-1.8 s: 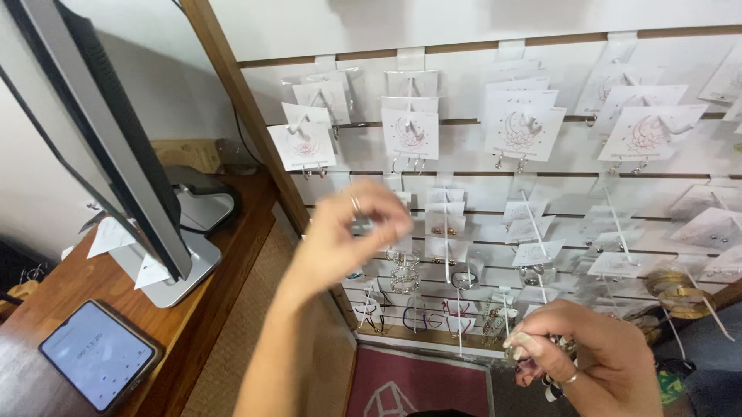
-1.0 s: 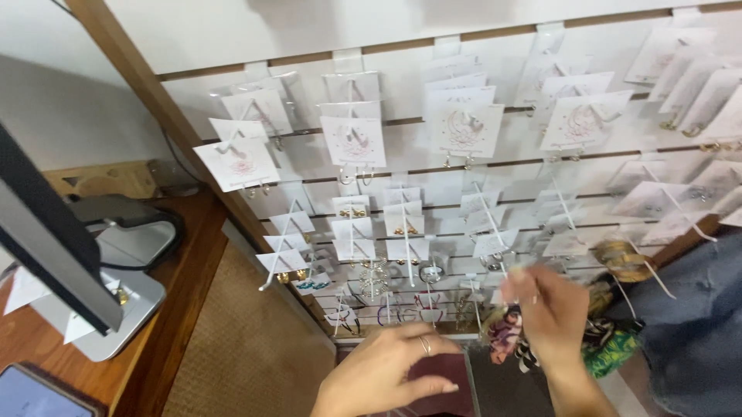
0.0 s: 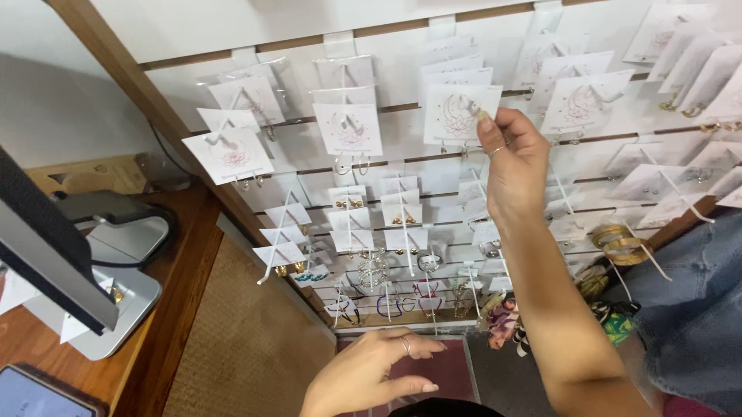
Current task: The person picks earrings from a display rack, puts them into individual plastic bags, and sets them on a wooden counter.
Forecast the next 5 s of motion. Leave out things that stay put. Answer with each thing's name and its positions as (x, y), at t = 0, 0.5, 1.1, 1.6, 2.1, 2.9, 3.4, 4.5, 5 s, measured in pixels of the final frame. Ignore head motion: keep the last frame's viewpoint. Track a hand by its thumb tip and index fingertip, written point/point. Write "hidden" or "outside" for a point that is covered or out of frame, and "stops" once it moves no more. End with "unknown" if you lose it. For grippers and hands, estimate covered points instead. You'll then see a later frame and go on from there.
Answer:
white card with smooth hoop earrings: (228, 155) (228, 155) (228, 155) (228, 155) (228, 155) (227, 158) (209, 168) (394, 312) (425, 305)
left hand: (436, 386)/(443, 348) (438, 383)/(445, 351) (440, 367)/(446, 346) (322, 262)/(321, 259) (121, 159)/(169, 133) (205, 147)/(173, 112) (201, 151)/(205, 136) (372, 306)/(370, 289) (412, 344)/(399, 321)
right hand: (482, 117)/(484, 112) (485, 118)/(489, 116) (489, 137)/(482, 134) (525, 228)/(518, 222) (527, 284)/(523, 286) (505, 309)/(496, 310) (479, 321)/(472, 318) (405, 320)/(397, 306) (433, 312)/(431, 300)

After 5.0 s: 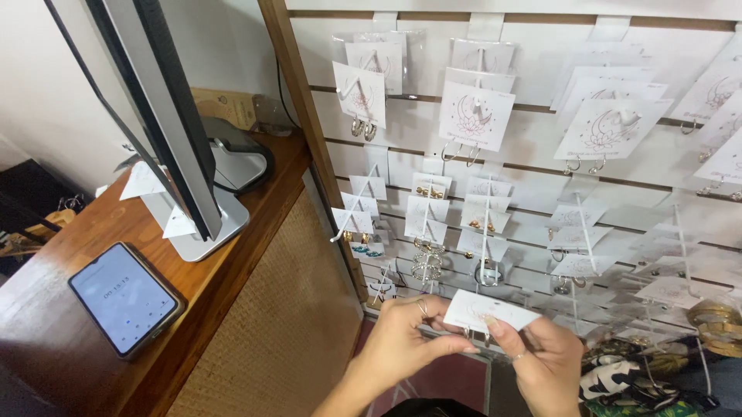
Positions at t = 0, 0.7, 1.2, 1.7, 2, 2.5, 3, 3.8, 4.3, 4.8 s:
white card with smooth hoop earrings: (489, 315) (534, 340) (520, 342) (515, 337) (518, 321) (519, 315) (532, 307) (473, 295) (512, 343) (520, 357)
white card with twisted hoop earrings: (361, 95) (356, 93) (336, 120) (306, 99) (396, 231) (447, 263) (451, 256) (471, 261) (507, 314) (514, 331)
left hand: (472, 348)/(462, 321) (329, 77)/(339, 69) (341, 113)/(336, 92) (298, 75)/(305, 73) (385, 218)/(397, 204) (433, 260)/(439, 237) (439, 274)/(433, 230) (455, 292)/(462, 273) (353, 161)/(345, 144) (387, 85)/(334, 41)
right hand: (494, 325)/(494, 313) (538, 347)/(538, 369) (527, 352)/(521, 342) (522, 347)/(523, 336) (529, 330)/(527, 313) (534, 322)/(536, 304) (548, 313)/(549, 291) (488, 295)/(484, 282) (537, 344)/(533, 341) (545, 356)/(536, 349)

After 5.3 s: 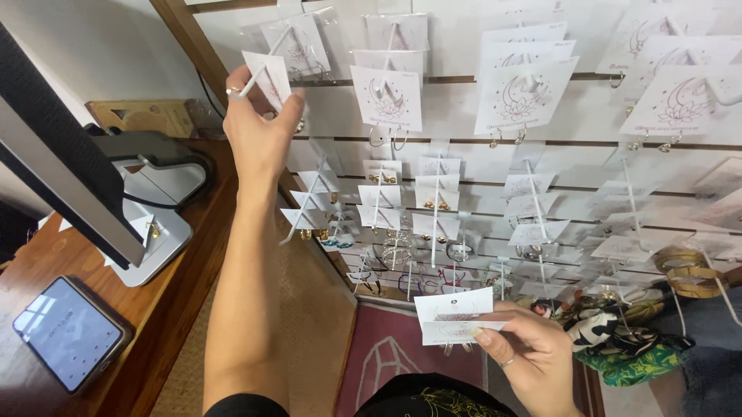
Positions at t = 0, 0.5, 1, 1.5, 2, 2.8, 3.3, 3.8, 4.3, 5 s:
white card with smooth hoop earrings: (461, 332) (452, 338) (450, 337) (456, 323) (458, 316) (450, 301) (448, 308) (453, 332) (443, 325) (465, 329)
white card with twisted hoop earrings: (453, 306) (444, 311) (443, 309) (446, 290) (449, 283) (434, 272) (435, 278) (445, 298) (432, 299) (411, 292)
white card with beaded hoop earrings: (269, 80) (265, 91) (267, 94) (264, 99) (261, 93) (241, 118) (218, 124) (399, 280) (445, 287) (446, 279)
left hand: (296, 94)/(264, 70) (222, 99)/(250, 95) (212, 103)/(274, 88) (206, 112)/(281, 98) (235, 97)/(256, 89) (222, 90)/(222, 91) (197, 97)/(198, 83) (378, 276)/(393, 262) (406, 311)/(431, 306) (382, 281)/(402, 289)
right hand: (478, 331)/(474, 326) (468, 336)/(462, 327) (467, 337)/(464, 331) (473, 323)/(468, 305) (475, 317)/(469, 292) (470, 302)/(462, 285) (469, 311)/(460, 298) (474, 333)/(470, 313) (460, 330)/(458, 315) (483, 328)/(472, 320)

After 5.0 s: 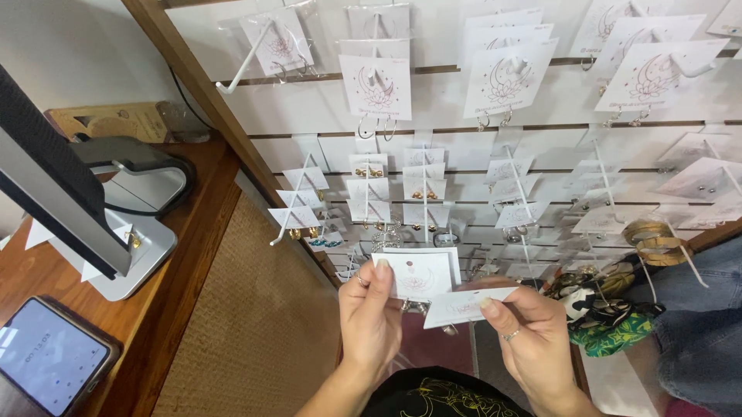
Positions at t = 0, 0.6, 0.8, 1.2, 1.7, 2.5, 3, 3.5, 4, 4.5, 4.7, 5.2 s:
white card with smooth hoop earrings: (467, 307) (458, 342) (470, 339) (487, 415) outside (487, 396) (484, 402) (481, 416) outside (461, 392) (464, 392) (461, 380)
white card with twisted hoop earrings: (413, 276) (430, 291) (378, 275) (374, 266) (390, 274) (289, 226) (209, 118) (218, 117) (224, 118) (244, 81) (266, 64) (267, 67)
white card with beaded hoop earrings: (446, 259) (475, 282) (472, 287) (507, 370) (499, 376) (500, 342) (494, 345) (492, 357) (469, 361) (455, 336) (457, 336) (455, 325)
left hand: (384, 268)/(404, 274) (407, 266)/(432, 259) (367, 246)/(401, 238) (403, 243)/(393, 276) (421, 254)/(409, 278) (270, 207)/(253, 191) (180, 93)/(187, 70) (190, 82)/(160, 113) (213, 81)/(175, 109) (240, 72)/(225, 62) (254, 59)/(239, 55) (218, 111)/(191, 102)
right hand: (485, 304)/(473, 298) (488, 338)/(473, 333) (501, 339)/(487, 332) (559, 396)/(506, 407) (560, 407)/(506, 410) (544, 392)/(509, 361) (533, 395)/(505, 376) outside/(501, 401) outside/(483, 408) (475, 393)/(471, 377) (472, 393)/(471, 376) (490, 377)/(470, 362)

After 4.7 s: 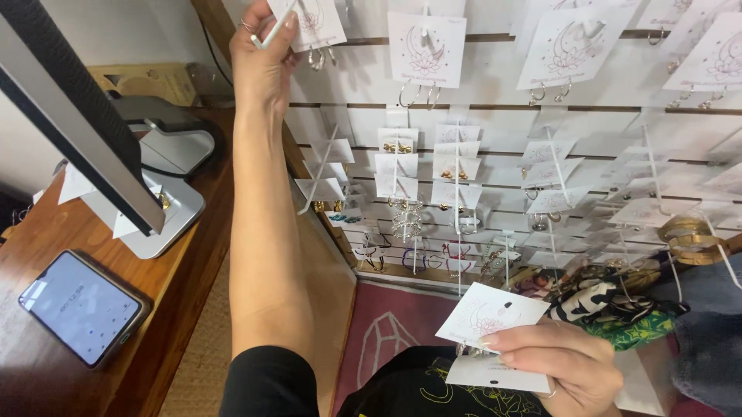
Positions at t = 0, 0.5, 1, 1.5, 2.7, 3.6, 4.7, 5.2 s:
white card with smooth hoop earrings: (496, 373) (493, 361) (485, 345) (502, 294) (489, 283) (471, 259) (478, 271) (480, 266)
white card with beaded hoop earrings: (492, 317) (490, 306) (480, 289) (493, 250) (495, 237) (511, 248) (518, 283) (518, 255)
left hand: (293, 16)/(277, 12) (256, 70)/(228, 60) (471, 317)/(464, 316) (466, 292)/(458, 263) (458, 258)/(468, 275) (505, 290)/(434, 207) (458, 305)/(501, 208) (470, 300)/(490, 203)
right hand: (506, 375)/(504, 358) (526, 361)/(503, 345) (520, 349)/(494, 331) (523, 292)/(519, 276) (509, 297)/(493, 278) (501, 299)/(498, 293) (521, 316)/(483, 286) (523, 316)/(505, 292)

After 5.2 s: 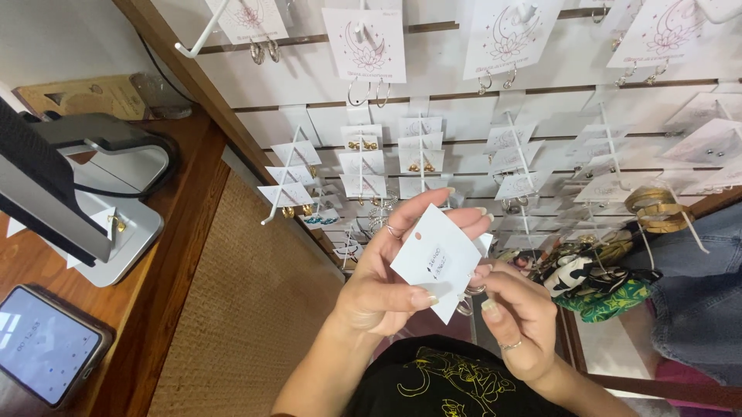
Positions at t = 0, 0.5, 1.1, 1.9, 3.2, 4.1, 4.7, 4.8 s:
white card with smooth hoop earrings: (436, 263) (443, 284) (435, 237) (438, 256) (440, 276) (401, 261) (294, 189) (268, 187)
white card with beaded hoop earrings: (482, 244) (514, 252) (485, 238) (493, 247) (488, 251) (472, 253) (460, 254) (459, 253)
left hand: (426, 299)/(444, 197) (421, 336)/(457, 215) (433, 280)/(429, 174) (432, 304)/(434, 191) (435, 334)/(436, 212) (395, 306)/(392, 195) (331, 187)/(232, 157) (314, 178)/(197, 159)
right hand: (490, 305)/(473, 282) (489, 306)/(485, 293) (490, 296)/(472, 265) (469, 302)/(471, 284) (483, 297)/(473, 291) (487, 279)/(475, 282) (483, 278)/(472, 283) (481, 276)/(472, 285)

